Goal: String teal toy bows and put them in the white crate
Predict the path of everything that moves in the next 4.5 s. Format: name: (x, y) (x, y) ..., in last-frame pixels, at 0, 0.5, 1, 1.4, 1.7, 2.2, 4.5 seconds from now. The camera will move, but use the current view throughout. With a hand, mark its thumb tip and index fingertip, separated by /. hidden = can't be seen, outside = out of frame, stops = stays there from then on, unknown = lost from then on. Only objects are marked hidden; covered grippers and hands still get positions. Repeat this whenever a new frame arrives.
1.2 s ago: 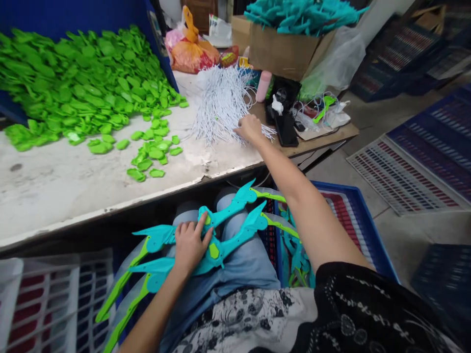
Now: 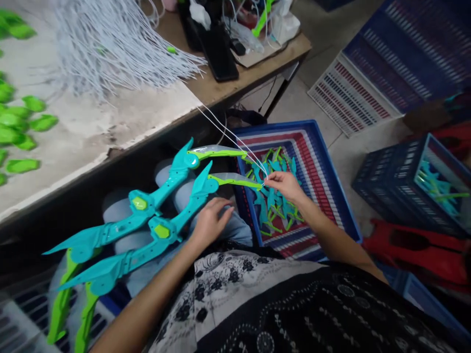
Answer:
white string: (231, 141) (226, 148) (222, 148) (221, 144) (203, 237) (197, 260) (197, 260)
white string: (235, 137) (230, 147) (226, 146) (229, 144) (227, 143) (230, 142) (177, 197)
teal and green toy bow: (163, 232) (163, 232) (163, 232) (163, 232) (163, 232) (167, 233) (177, 237)
left hand: (231, 208)/(233, 204) (249, 195)/(252, 194) (258, 192)/(259, 194) (249, 193)/(250, 198) (135, 291)/(138, 301) (130, 286)/(139, 263) (156, 212)/(151, 196)
right hand: (264, 181)/(266, 181) (262, 189)/(260, 191) (261, 192)/(257, 192) (260, 187)/(259, 188) (263, 190)/(263, 190) (265, 185)/(266, 185) (239, 185)/(242, 190)

